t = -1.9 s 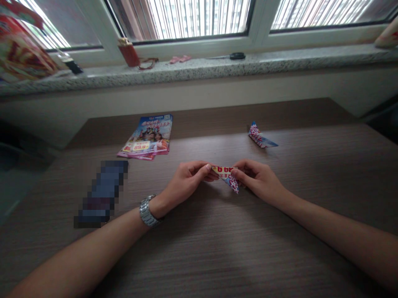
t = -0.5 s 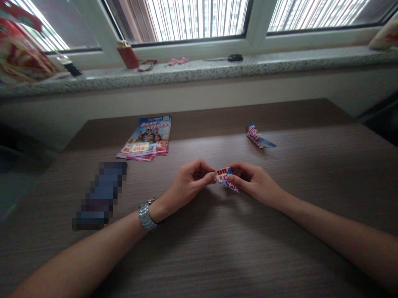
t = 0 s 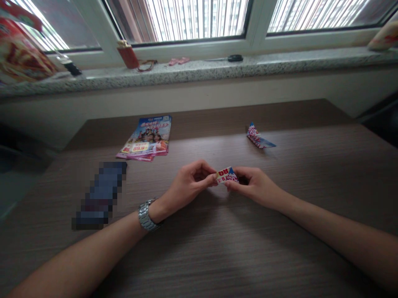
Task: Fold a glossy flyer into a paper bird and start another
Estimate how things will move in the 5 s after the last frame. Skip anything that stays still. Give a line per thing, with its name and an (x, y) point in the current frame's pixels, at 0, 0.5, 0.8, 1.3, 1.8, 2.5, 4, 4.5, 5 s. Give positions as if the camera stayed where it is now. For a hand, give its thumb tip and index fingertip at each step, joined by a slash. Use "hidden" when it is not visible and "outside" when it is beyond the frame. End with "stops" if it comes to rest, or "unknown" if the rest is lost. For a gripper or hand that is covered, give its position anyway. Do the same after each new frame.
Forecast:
folded glossy flyer paper: (226, 176) (228, 177) (229, 178) (227, 177) (226, 177) (219, 175) stops
left hand: (221, 178)/(217, 177) (221, 179)/(217, 178) (223, 183)/(219, 180) (224, 184)/(220, 181) (224, 186)/(221, 182) (216, 173)/(213, 170) stops
right hand: (225, 183)/(227, 187) (224, 184)/(224, 186) (224, 185)/(227, 188) (223, 186)/(225, 187) (226, 181)/(227, 186) (227, 178)/(226, 180) (232, 171)/(231, 182) (231, 170)/(230, 182) (228, 177)/(229, 182)

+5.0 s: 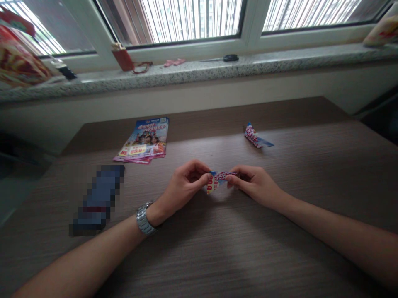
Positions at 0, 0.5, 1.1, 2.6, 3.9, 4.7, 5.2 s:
right hand: (226, 178)/(227, 183) (226, 178)/(225, 182) (225, 180)/(228, 190) (228, 178)/(227, 171) (237, 186)/(228, 184) (229, 173)/(229, 172) (227, 175)/(228, 177)

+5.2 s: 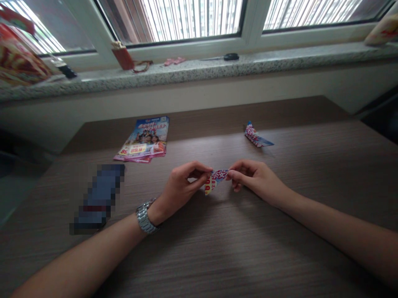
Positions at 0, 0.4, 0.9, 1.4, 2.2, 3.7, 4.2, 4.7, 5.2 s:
left hand: (210, 176)/(211, 173) (210, 175)/(211, 172) (210, 175)/(210, 171) (214, 177)/(213, 174) (217, 180)/(218, 179) (214, 175)/(213, 172) (215, 177)/(214, 171) (222, 187)/(217, 179) (221, 188)/(219, 169)
right hand: (227, 174)/(228, 176) (229, 173)/(229, 176) (227, 173)/(225, 176) (226, 173)/(228, 178) (225, 178)/(225, 184) (222, 185)/(222, 190) (226, 178)/(220, 177) (224, 182)/(221, 177) (223, 183)/(221, 174)

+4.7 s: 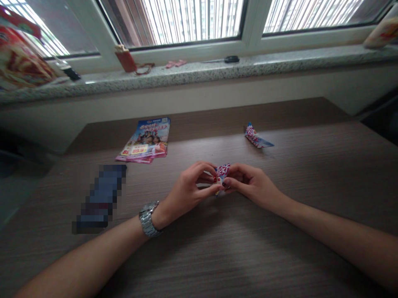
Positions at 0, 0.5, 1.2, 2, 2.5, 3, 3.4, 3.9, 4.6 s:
left hand: (222, 188)/(218, 179) (222, 189)/(220, 169) (218, 183)/(219, 167) (216, 184)/(218, 166) (219, 186)/(217, 163) (217, 185)/(218, 162) (215, 186)/(216, 161) (215, 186)/(217, 161) (212, 184)/(218, 166)
right hand: (225, 183)/(222, 178) (224, 184)/(221, 175) (227, 177)/(223, 171) stops

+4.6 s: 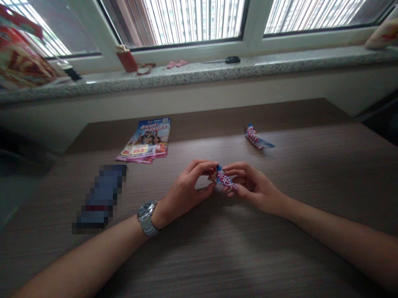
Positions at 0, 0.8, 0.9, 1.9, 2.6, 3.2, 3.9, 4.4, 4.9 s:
folded glossy flyer paper: (224, 179) (221, 183) (221, 183) (221, 186) (222, 187) (221, 186) (220, 180) (221, 182) (222, 183)
left hand: (212, 184)/(219, 166) (219, 186)/(221, 173) (221, 188)/(222, 175) (222, 193)/(225, 182) (222, 192)/(225, 182) (222, 191)/(223, 181) (218, 183)/(219, 172) (219, 186)/(222, 176) (221, 187)/(226, 176)
right hand: (231, 187)/(226, 171) (226, 186)/(222, 174) (226, 184)/(222, 175) (227, 186)/(225, 178) (225, 189)/(228, 181) (226, 187)/(229, 186) (224, 194)/(220, 171) (223, 191)/(221, 173) (222, 192)/(223, 180)

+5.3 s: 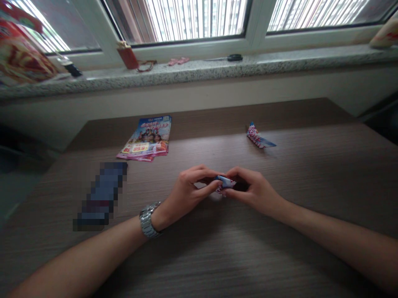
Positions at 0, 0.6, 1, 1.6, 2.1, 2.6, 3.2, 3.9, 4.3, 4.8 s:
folded glossy flyer paper: (224, 184) (222, 183) (220, 182) (218, 190) (221, 193) (222, 184) (225, 186) (219, 180) (220, 173) (221, 175)
left hand: (221, 184)/(225, 177) (222, 182)/(222, 180) (219, 178)/(217, 181) (221, 181)/(219, 186) (222, 183)/(220, 188) (220, 179)/(219, 181) (224, 187)/(222, 183) (219, 175)/(217, 180) (216, 170)/(215, 176) (218, 175)/(217, 180)
right hand: (222, 192)/(223, 184) (224, 193)/(222, 188) (223, 190)/(221, 189) (223, 193)/(227, 197) (226, 186)/(233, 199) (227, 180)/(226, 189) (227, 179)/(227, 185) (222, 190)/(225, 194) (228, 176)/(228, 181) (229, 175)/(228, 180)

